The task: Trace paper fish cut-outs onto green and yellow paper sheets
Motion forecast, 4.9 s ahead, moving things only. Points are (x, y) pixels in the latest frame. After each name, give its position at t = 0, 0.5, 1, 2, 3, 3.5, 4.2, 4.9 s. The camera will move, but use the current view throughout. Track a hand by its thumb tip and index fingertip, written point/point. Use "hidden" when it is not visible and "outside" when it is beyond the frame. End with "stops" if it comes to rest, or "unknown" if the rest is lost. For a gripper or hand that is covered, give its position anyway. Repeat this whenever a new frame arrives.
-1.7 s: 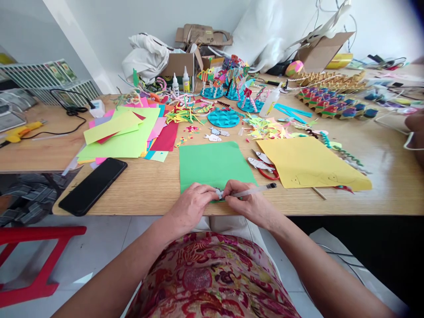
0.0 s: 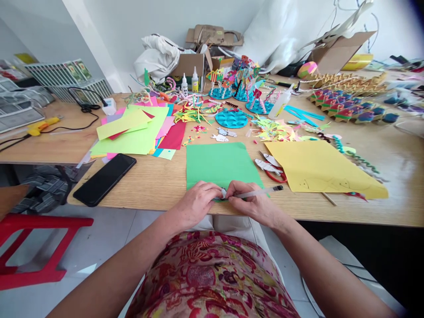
clear pen with black end: (254, 193) (248, 195) (247, 191) (244, 193) (251, 201) (254, 205) (242, 197) (238, 198)
white paper fish cut-out: (223, 193) hidden hidden hidden (218, 194) (218, 194) (210, 193) (210, 192)
left hand: (209, 198)/(223, 199) (208, 198)/(222, 198) (209, 201)/(222, 199) (208, 202)/(217, 198) (206, 200)/(220, 193) (211, 191)/(219, 200) (208, 191)/(213, 201) (207, 191)/(210, 199)
right hand: (232, 199)/(230, 203) (227, 200)/(224, 203) (225, 199)/(221, 202) (222, 199)/(220, 202) unknown

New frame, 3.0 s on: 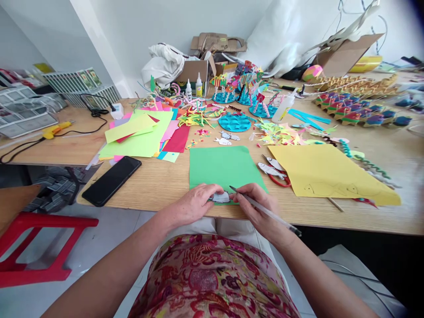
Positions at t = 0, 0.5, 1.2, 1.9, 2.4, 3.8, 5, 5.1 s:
clear pen with black end: (254, 205) (257, 209) (244, 200) (240, 201) (238, 203) (247, 211) (277, 192) (294, 196)
white paper fish cut-out: (221, 197) (221, 197) (213, 196) (213, 195) hidden (221, 202) (220, 163) (219, 163)
left hand: (209, 202)/(223, 196) (214, 194)/(221, 203) (211, 194)/(216, 204) (210, 194)/(213, 202) (208, 192)/(211, 202) (218, 201)/(223, 196) (209, 180)/(217, 173) (207, 190)/(214, 180)

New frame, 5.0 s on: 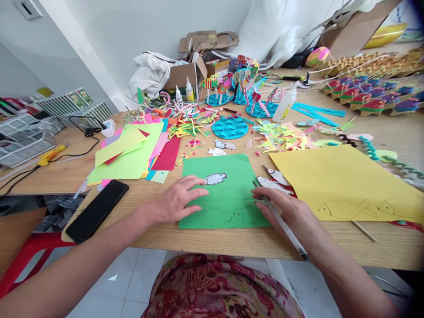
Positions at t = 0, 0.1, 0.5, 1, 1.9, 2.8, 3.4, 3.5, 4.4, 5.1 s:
clear pen with black end: (281, 221) (301, 232) (248, 243) (238, 240) (243, 246) (237, 240) (246, 244) (246, 244) (244, 243) (238, 238)
left hand: (199, 205)/(208, 196) (197, 218)/(206, 204) (202, 230)/(204, 209) (201, 230)/(204, 209) (202, 230)/(204, 209) (200, 228)/(205, 211) (202, 225)/(205, 210) stops
right hand: (259, 202)/(252, 195) (261, 203)/(253, 197) (219, 225)/(220, 230) (215, 223)/(213, 226) (219, 232)/(218, 237) (215, 223)/(213, 227) (221, 232)/(218, 237) (221, 232)/(218, 237) (219, 229)/(219, 236) (215, 223)/(213, 226)

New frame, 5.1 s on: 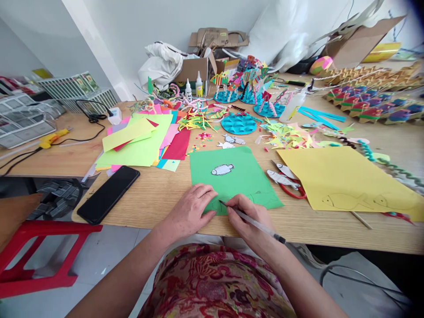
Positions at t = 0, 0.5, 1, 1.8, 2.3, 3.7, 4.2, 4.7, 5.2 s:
clear pen with black end: (252, 222) (262, 226) (262, 223) (261, 225) (267, 221) (255, 226) (256, 227) (259, 227) (262, 228)
left hand: (214, 210)/(219, 196) (215, 211)/(219, 196) (214, 210)/(220, 196) (215, 211)/(219, 196) (213, 210)/(221, 197) (215, 211)/(220, 207) stops
right hand: (230, 208)/(228, 211) (236, 216)/(236, 221) (235, 211)/(234, 217) (236, 216)/(235, 220) (240, 205)/(238, 207) (233, 209)/(228, 212) (235, 209)/(229, 212) (238, 209)/(232, 211) (241, 208)/(236, 210)

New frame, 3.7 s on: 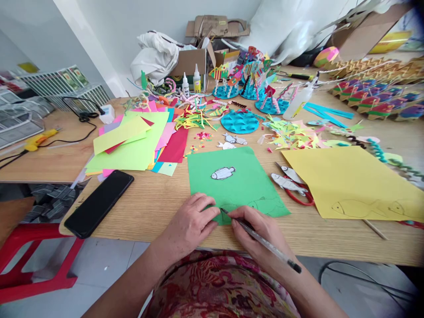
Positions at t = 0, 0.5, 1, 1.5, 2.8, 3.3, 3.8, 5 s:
right hand: (236, 220)/(230, 223) (237, 220)/(231, 222) (240, 219)/(234, 222) (244, 219)/(238, 220) (237, 219)/(231, 220) stops

